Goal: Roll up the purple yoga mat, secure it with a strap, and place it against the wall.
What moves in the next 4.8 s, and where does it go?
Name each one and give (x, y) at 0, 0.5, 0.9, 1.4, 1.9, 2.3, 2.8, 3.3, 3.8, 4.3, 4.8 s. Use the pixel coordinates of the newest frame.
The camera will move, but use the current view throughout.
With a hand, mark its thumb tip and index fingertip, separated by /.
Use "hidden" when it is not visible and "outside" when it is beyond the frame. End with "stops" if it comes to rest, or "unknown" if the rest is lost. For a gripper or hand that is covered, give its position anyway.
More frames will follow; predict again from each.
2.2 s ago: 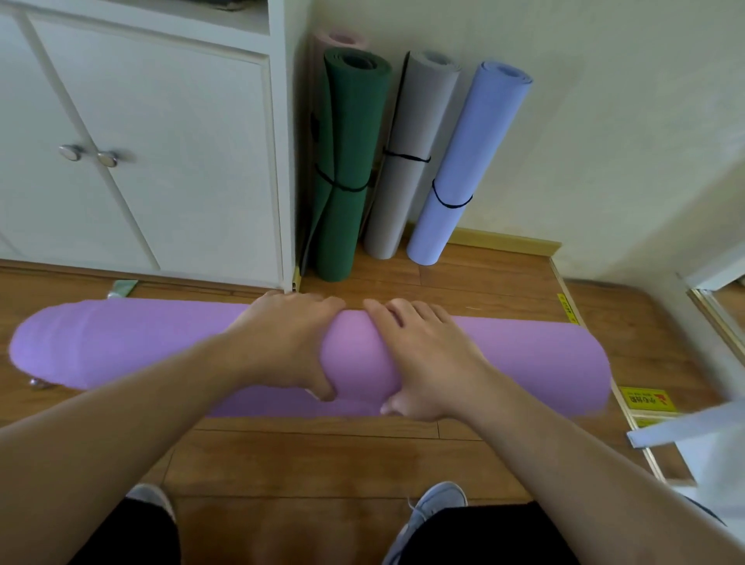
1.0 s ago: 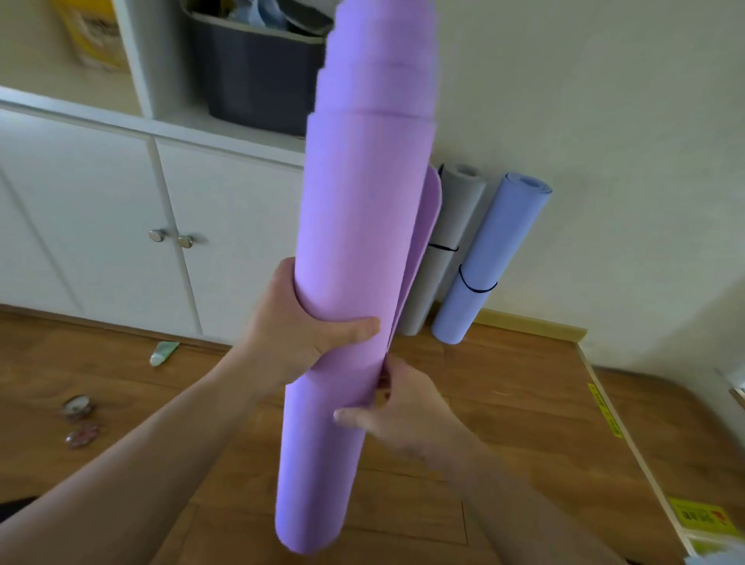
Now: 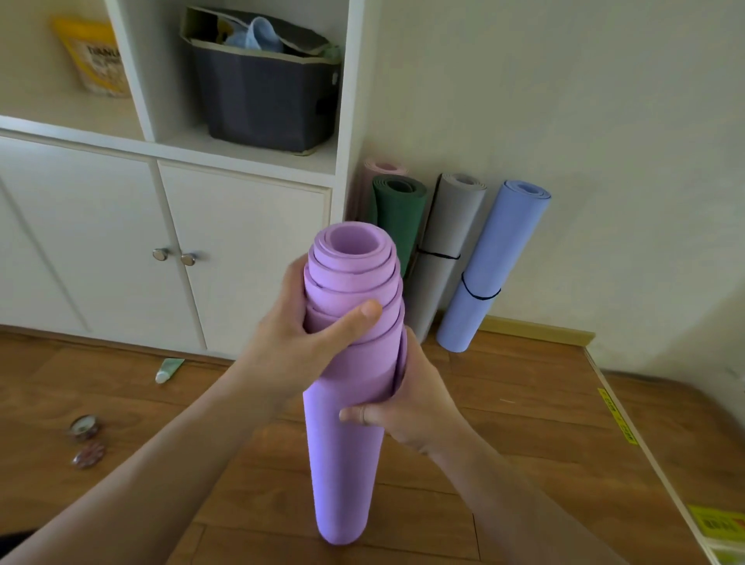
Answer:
purple yoga mat: (349, 390) (357, 399) (369, 418) (382, 463) (371, 474) (380, 487) (448, 483) (503, 487) (580, 545) (577, 541) (502, 452)
black elastic strap: outside outside outside outside outside outside outside outside outside outside (605, 400)
left hand: (379, 313)/(343, 257) (412, 250)/(372, 201) (437, 250)/(424, 268) (428, 335)/(419, 348) (406, 334)/(398, 353) (403, 323)/(389, 351) (480, 444)/(462, 342) (636, 496)/(594, 411) outside/(632, 505) (642, 560)/(628, 495) (566, 427)/(534, 355)
right hand: (342, 416)/(366, 321) (334, 386)/(379, 305) (356, 406)/(389, 315) (442, 362)/(429, 380) (429, 358)/(420, 373) (367, 455)/(411, 381) (464, 426)/(482, 355) (598, 488)/(592, 431) outside outside (624, 398)/(600, 379)

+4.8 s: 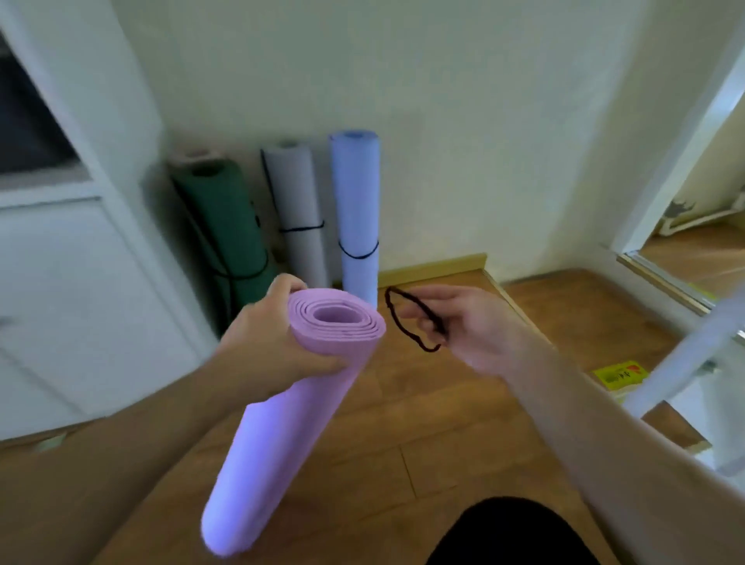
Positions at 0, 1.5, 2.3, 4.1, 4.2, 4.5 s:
purple yoga mat: (293, 414) (115, 416) (128, 412) (206, 404) (207, 406) (211, 412)
black elastic strap: (414, 318) (161, 313) (139, 368) (201, 451) (202, 455) (206, 465)
left hand: (352, 363)/(314, 303) (131, 389)/(109, 295) (67, 326)/(84, 313) (153, 436)/(162, 439) unknown
right hand: (428, 310)/(407, 300) (100, 378)/(147, 251) (97, 329)/(113, 317) (243, 404)/(222, 414) unknown

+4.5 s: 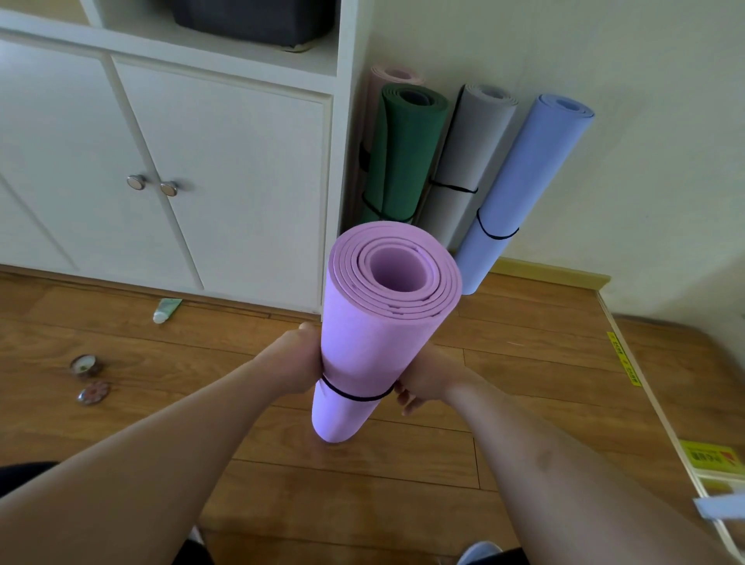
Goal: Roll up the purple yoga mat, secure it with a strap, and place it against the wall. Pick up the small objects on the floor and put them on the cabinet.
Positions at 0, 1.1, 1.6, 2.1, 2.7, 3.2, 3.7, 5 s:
purple yoga mat: (368, 350) (377, 332) (443, 301) (486, 216) (466, 207) (471, 206) (478, 207) (424, 196)
black elastic strap: (357, 397) (374, 377) (444, 345) (487, 241) (462, 229) (467, 228) (473, 226) (423, 228)
left hand: (310, 363)/(316, 361) (357, 383)/(347, 305) (441, 333)/(399, 250) (480, 217)/(462, 168) (452, 224)/(442, 179) (462, 220)/(452, 179) (457, 224)/(447, 183) (144, 333)/(152, 329)
right hand: (403, 373)/(385, 380) (392, 383)/(386, 342) (419, 315)/(443, 260) (480, 216)/(507, 189) (464, 212)/(479, 191) (471, 205)/(488, 192) (470, 214)/(492, 196) (213, 319)/(203, 321)

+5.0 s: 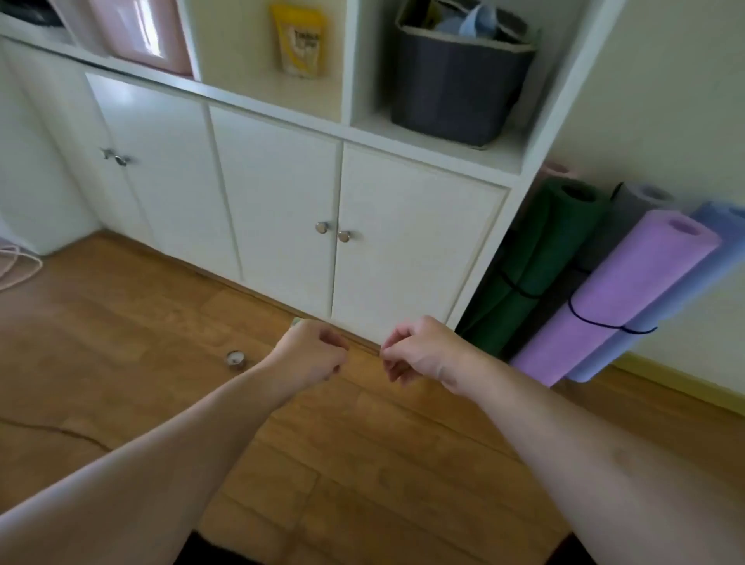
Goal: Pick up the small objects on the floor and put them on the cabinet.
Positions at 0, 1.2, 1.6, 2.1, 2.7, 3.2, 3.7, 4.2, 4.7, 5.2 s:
small round candle tin: (235, 359) (229, 356) (217, 351) (198, 354) (230, 267) (254, 282) (263, 288) (247, 306) (234, 322) (227, 275)
round patterned tin lid: (233, 386) (233, 386) (233, 386) (236, 388) (238, 263) (260, 279) (268, 287) (250, 308) (237, 325) (231, 277)
small green tube: (296, 323) (296, 323) (296, 323) (296, 323) (296, 323) (296, 323) (296, 323) (296, 323) (288, 350) (269, 284)
left hand: (341, 357)/(348, 355) (218, 363)/(225, 356) (206, 348)/(216, 353) (187, 347)/(199, 357) (215, 248)/(247, 264) (261, 274)/(279, 283) (271, 275)/(280, 283) (250, 301)/(253, 303) (236, 318)/(238, 321) (228, 265)/(232, 273)
right hand: (391, 358)/(385, 358) (231, 366)/(232, 348) (217, 364)/(227, 333) (234, 393)/(238, 373) (235, 270)/(235, 253) (269, 272)/(257, 268) (274, 274)/(271, 281) (301, 327)/(294, 311) (295, 355)/(296, 347) (269, 304)/(264, 296)

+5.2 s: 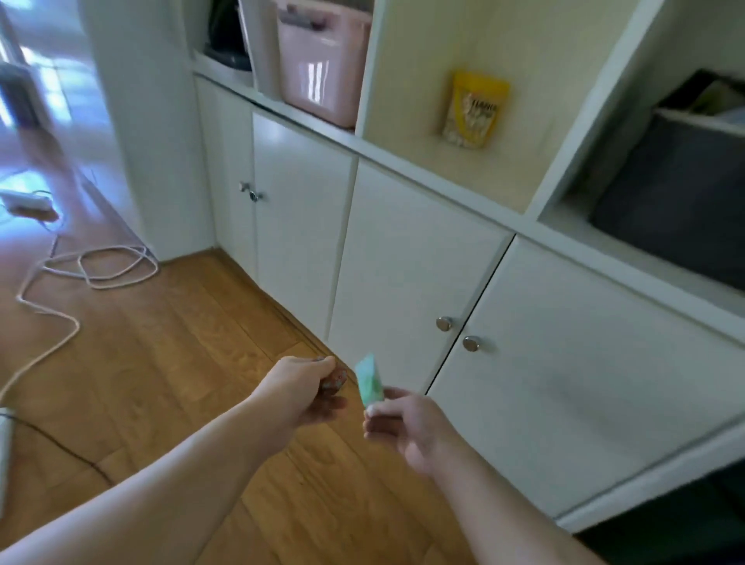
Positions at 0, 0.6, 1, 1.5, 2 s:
small round candle tin: (332, 382) (402, 309) (421, 180) (428, 136) (434, 147)
round patterned tin lid: (333, 376) (407, 298) (426, 169) (432, 127) (438, 137)
small green tube: (369, 382) (447, 301) (472, 182) (482, 143) (476, 148)
left hand: (334, 362)/(336, 372) (413, 340)/(434, 326) (439, 183)/(422, 181) (439, 138)/(428, 138) (445, 149)/(424, 139)
right hand: (367, 423)/(361, 405) (403, 353)/(406, 321) (475, 178)/(467, 187) (479, 136)/(483, 137) (464, 167)/(479, 156)

